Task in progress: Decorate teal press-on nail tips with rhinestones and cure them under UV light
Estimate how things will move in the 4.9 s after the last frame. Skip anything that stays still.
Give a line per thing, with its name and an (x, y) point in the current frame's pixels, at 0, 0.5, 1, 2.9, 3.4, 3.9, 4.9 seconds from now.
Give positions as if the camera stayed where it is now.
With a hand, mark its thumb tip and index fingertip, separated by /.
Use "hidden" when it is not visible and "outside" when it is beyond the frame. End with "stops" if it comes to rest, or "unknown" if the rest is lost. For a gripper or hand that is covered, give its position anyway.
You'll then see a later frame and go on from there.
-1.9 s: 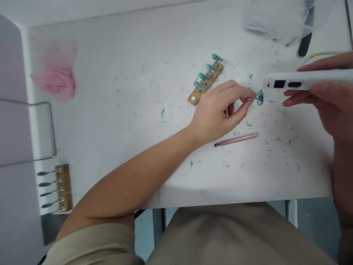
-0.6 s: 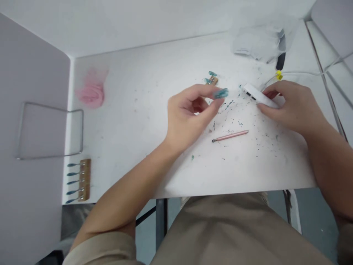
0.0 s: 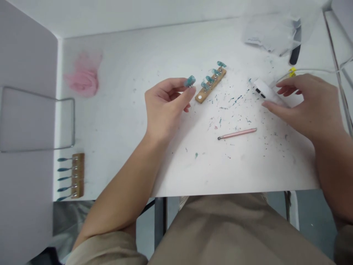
white handheld UV lamp: (270, 95) (274, 93) (281, 85) (283, 90) (285, 86) (283, 87) (280, 92)
right hand: (265, 104)/(274, 88) (272, 101)/(274, 76) (277, 93)/(279, 69) (271, 98)/(288, 85) (279, 90)/(289, 87) (278, 89)/(287, 87) (284, 89)/(283, 71)

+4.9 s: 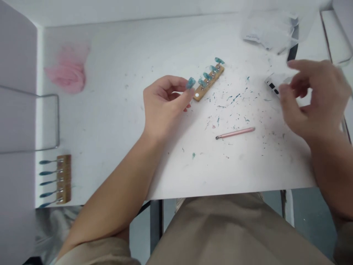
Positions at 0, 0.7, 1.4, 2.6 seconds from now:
decorated teal nail tip on metal peg: (190, 83) (192, 85) (176, 69) (212, 97)
wooden rack with decorated teal nails: (209, 82) (209, 82) (210, 75) (240, 108)
left hand: (194, 92)/(191, 89) (194, 94)/(191, 91) (186, 78)/(180, 76) (221, 104)/(213, 98)
right hand: (284, 87)/(283, 69) (229, 76)/(233, 27) (226, 74)/outside (267, 121)/(270, 105)

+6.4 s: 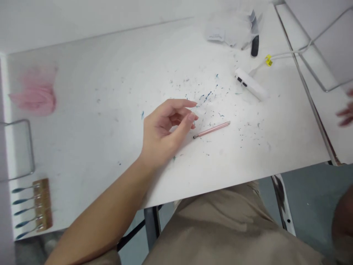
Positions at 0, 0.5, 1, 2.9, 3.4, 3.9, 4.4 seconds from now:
white handheld UV lamp: (251, 85) (251, 85) (251, 85) (238, 70) (230, 63) (238, 62) (237, 59)
white charging cable with yellow tag: (269, 60) (265, 57) (263, 56) (259, 41) (263, 46) (266, 44) (273, 39)
left hand: (195, 116)/(198, 108) (188, 112)/(190, 105) (193, 118)/(200, 107) (239, 67)/(236, 63) (232, 57)/(231, 49) (242, 57)/(238, 55) (240, 64)/(238, 53)

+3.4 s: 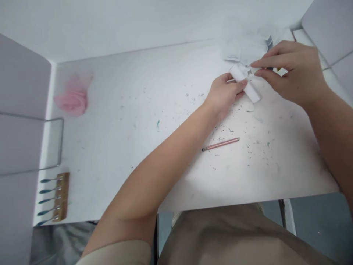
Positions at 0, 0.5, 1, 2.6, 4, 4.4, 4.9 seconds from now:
white handheld UV lamp: (245, 83) (253, 84) (252, 82) (252, 85) (264, 92) (263, 93) (266, 95)
white charging cable with yellow tag: (279, 71) (282, 70) (289, 68) (287, 81) (282, 72) stops
left hand: (247, 78)/(247, 71) (257, 79)/(253, 78) (254, 86)/(253, 76) (257, 93)/(255, 80) (269, 89)/(263, 89) (275, 84)/(259, 91) (278, 93)/(256, 88)
right hand: (254, 70)/(249, 66) (261, 73)/(257, 70) (264, 75)/(261, 72) (273, 77)/(265, 83) (275, 82)/(264, 73) (276, 80)/(271, 67) (263, 110)/(268, 86)

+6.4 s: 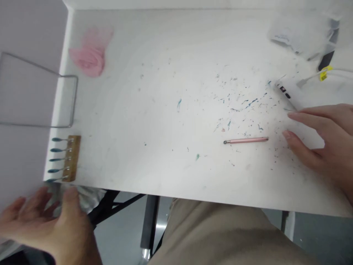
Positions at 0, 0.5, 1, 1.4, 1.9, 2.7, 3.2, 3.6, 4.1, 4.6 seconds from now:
wooden rack with plain teal nails: (72, 158) (118, 141) (163, 125) (244, 114) (245, 116) (245, 112) (233, 98) stops
plain teal nail tip on metal peg: (57, 140) (57, 140) (180, 104) (270, 110) (270, 112) (268, 115) (304, 98) (299, 103) (267, 131) (260, 132)
right hand: (284, 134)/(292, 118) (293, 131)/(297, 120) (284, 141)/(280, 120) (287, 143)/(282, 130) (289, 124)/(285, 117) (269, 116)/(264, 119) (299, 105)/(308, 90) (295, 110)/(296, 105) (267, 134)/(259, 136) (261, 134)/(260, 133)

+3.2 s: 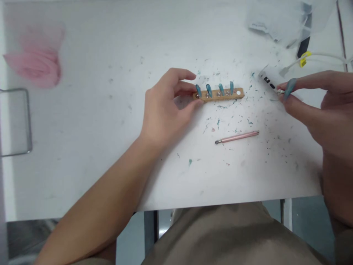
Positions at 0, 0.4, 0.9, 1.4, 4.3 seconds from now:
plain teal nail tip on metal peg: (290, 88) (286, 94) (266, 127) (259, 127) (236, 114)
left hand: (204, 104)/(195, 81) (206, 106)/(197, 72) (266, 143)/(258, 129) (265, 138)/(250, 136) (244, 126)/(240, 118)
right hand: (284, 95)/(291, 79) (281, 101)/(281, 96) (257, 131)/(250, 133) (251, 131)/(251, 131) (252, 130)/(243, 129)

